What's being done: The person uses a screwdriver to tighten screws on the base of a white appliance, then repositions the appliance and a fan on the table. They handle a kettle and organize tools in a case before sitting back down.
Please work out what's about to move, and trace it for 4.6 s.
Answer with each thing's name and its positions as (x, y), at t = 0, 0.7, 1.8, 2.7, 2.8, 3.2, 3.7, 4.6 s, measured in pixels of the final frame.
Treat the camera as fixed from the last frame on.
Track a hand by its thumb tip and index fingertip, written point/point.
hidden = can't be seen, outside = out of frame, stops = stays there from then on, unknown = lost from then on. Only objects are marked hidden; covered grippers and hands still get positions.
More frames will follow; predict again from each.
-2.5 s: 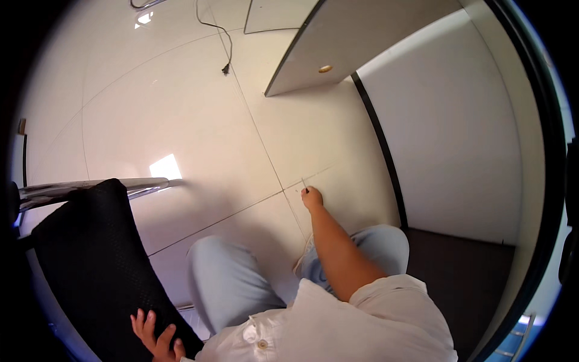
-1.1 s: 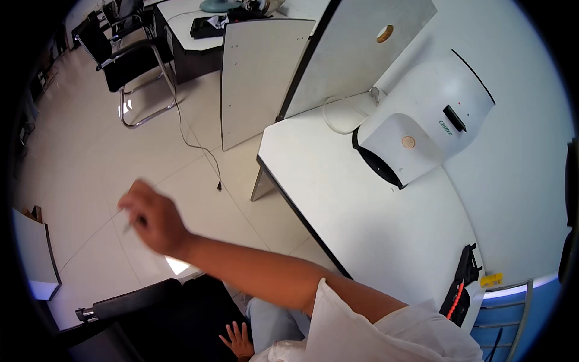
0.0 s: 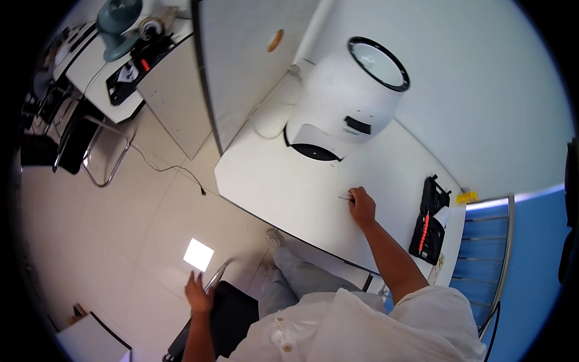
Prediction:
small black screwdriver: (350, 199) (326, 292) hidden hidden hidden (373, 282) (333, 185) (396, 200)
left hand: (215, 292)/(202, 278) (202, 313)/(194, 310) (189, 302)/(185, 301) (213, 278)/(213, 277) (217, 275)/(216, 274) (226, 252)/(219, 244) (222, 252)/(216, 243) (258, 145)/(254, 138)
right hand: (351, 200)/(352, 194) (327, 298)/(326, 297) (304, 321)/(304, 324) (328, 270)/(330, 274) (330, 272)/(332, 276) (368, 289)/(370, 295) (335, 187)/(336, 185) (377, 181)/(384, 171)

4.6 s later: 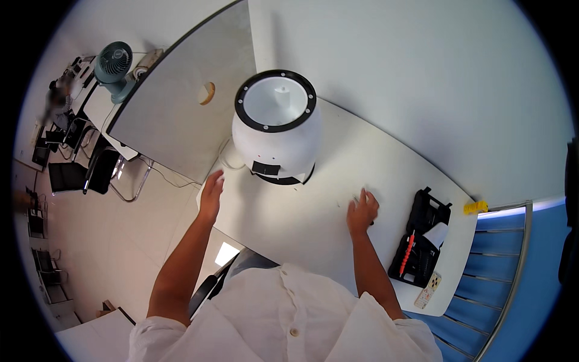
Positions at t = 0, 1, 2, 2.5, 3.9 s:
white appliance with black rim: (276, 129) (207, 198) (156, 212) (130, 190) (27, 159)
left hand: (220, 180)/(222, 171) (172, 209)/(183, 196) (141, 211)/(151, 201) (131, 186)/(139, 181) (29, 185)/(33, 179)
right hand: (353, 199)/(361, 188) (281, 192)/(271, 173) (194, 224)/(204, 191) (152, 211)/(171, 185) (30, 159)/(38, 131)

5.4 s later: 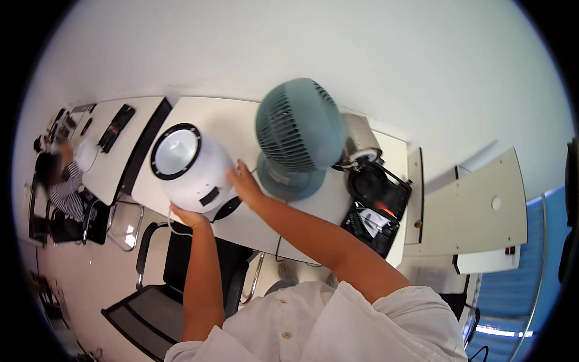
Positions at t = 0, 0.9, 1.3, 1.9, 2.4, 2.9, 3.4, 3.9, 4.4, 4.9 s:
steel electric kettle: (359, 147) (356, 144) (351, 145) (362, 139) (410, 130) (433, 163) (476, 275) (498, 300) (491, 236) (480, 219)
left hand: (168, 206)/(173, 191) (338, 166)/(327, 160) (332, 131)/(314, 138) (357, 133)/(335, 129) (420, 141)/(382, 105) (448, 186)/(417, 130) (479, 285)/(470, 254) (500, 303)/(493, 281) (497, 235)/(485, 226) (490, 217)/(473, 219)
right hand: (225, 174)/(233, 162) (374, 183)/(381, 177) (372, 166)/(379, 154) (381, 163)/(383, 148) (427, 168)/(432, 150) (443, 211)/(452, 190) (475, 303)/(482, 290) (494, 322)/(498, 314) (501, 255)/(500, 249) (497, 225)/(494, 223)

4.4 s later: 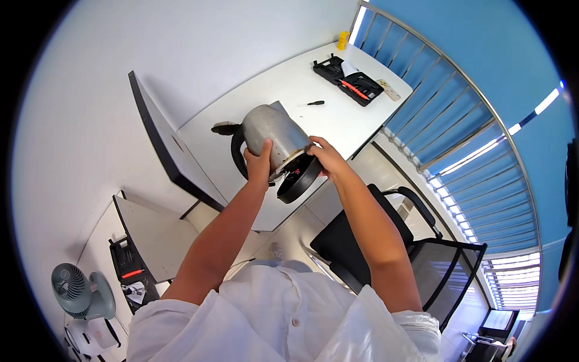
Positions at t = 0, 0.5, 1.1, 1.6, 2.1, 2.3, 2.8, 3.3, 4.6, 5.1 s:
steel electric kettle: (275, 145) (252, 142) (242, 128) (246, 128) (262, 111) (262, 111) hidden hidden hidden hidden
left hand: (268, 141)/(254, 146) (244, 133)/(240, 154) (240, 118)/(232, 134) (267, 206)/(258, 201) (245, 301)/(236, 298) (240, 331)/(233, 330) (219, 341)/(213, 340) (182, 335)/(179, 332) (133, 300)/(137, 299) (135, 297)/(138, 301)
right hand: (309, 152)/(309, 139) (273, 120)/(273, 121) (265, 103)/(265, 107) (285, 99)/(282, 105) (308, 111)/(311, 117) (311, 136)/(321, 133) (218, 258)/(214, 255) (125, 254)/(123, 254) (126, 273)/(124, 273) (130, 272)/(129, 273)

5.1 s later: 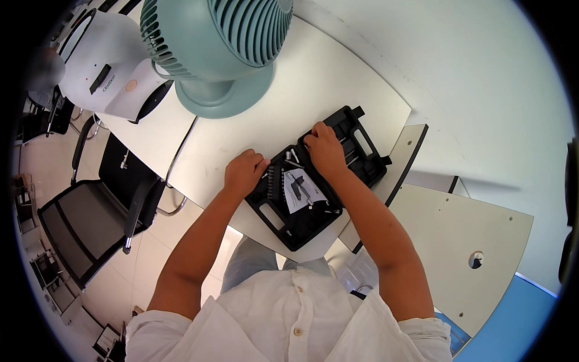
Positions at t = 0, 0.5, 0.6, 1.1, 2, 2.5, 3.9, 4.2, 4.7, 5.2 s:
black plastic tool case: (317, 177) (317, 177) (317, 177) (317, 177) (317, 177) (317, 177) (317, 177) (317, 177) (311, 184) (309, 193)
orange flexible shaft: hidden (338, 195) (339, 196) (347, 181) (343, 173) (341, 170) (331, 169) (324, 180) stops
left hand: (267, 161)/(259, 165) (266, 176)/(258, 182) (266, 176)/(257, 181) (265, 176)/(258, 181) (263, 173)/(257, 178) (272, 201)/(289, 211) (257, 169)/(255, 169) (257, 175)/(254, 174) (232, 205)/(231, 208) (270, 231)/(273, 237)
right hand: (310, 146)/(309, 144) (313, 165)/(308, 158) (313, 164)/(308, 158) (340, 147)/(341, 142) (304, 154)/(307, 154) (283, 235)/(285, 233) (340, 186)/(340, 175) (358, 167)/(363, 154) (363, 149)/(367, 142) (370, 198)/(371, 183)

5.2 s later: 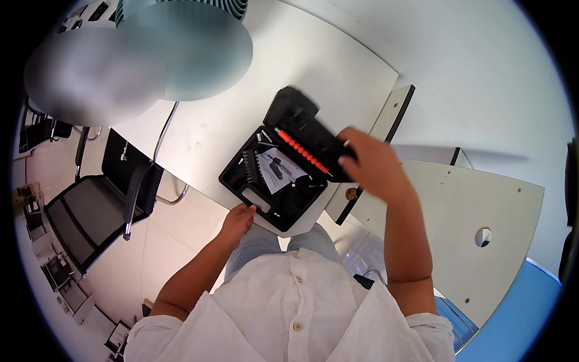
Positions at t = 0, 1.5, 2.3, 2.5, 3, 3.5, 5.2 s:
black plastic tool case: (286, 161) (268, 175) (303, 140) stops
orange flexible shaft: (303, 151) (303, 151) (285, 137) (282, 137) (330, 154) (318, 136) (319, 137)
white paper leaflet: (279, 169) (279, 169) (279, 169) (278, 155) (315, 117) (323, 121) (327, 124)
black screwdriver bit strip: (252, 167) (252, 167) (252, 167) (252, 167) (252, 167) (266, 140) (296, 159)
black screwdriver bit strip: (247, 168) (247, 168) (247, 168) (247, 168) (247, 168) (261, 141) (245, 145)
left hand: (254, 206)/(258, 211) (249, 206)/(252, 213) (259, 191)/(263, 199) (268, 194)/(267, 201) (237, 166)/(235, 170) (270, 151)/(251, 147) (256, 154)/(250, 153)
right hand: (345, 158)/(345, 142) (312, 166)/(307, 153) (291, 152)/(294, 139) (289, 162)/(292, 142) (324, 136)/(321, 121) (331, 137)/(326, 124) (298, 168)/(308, 160)

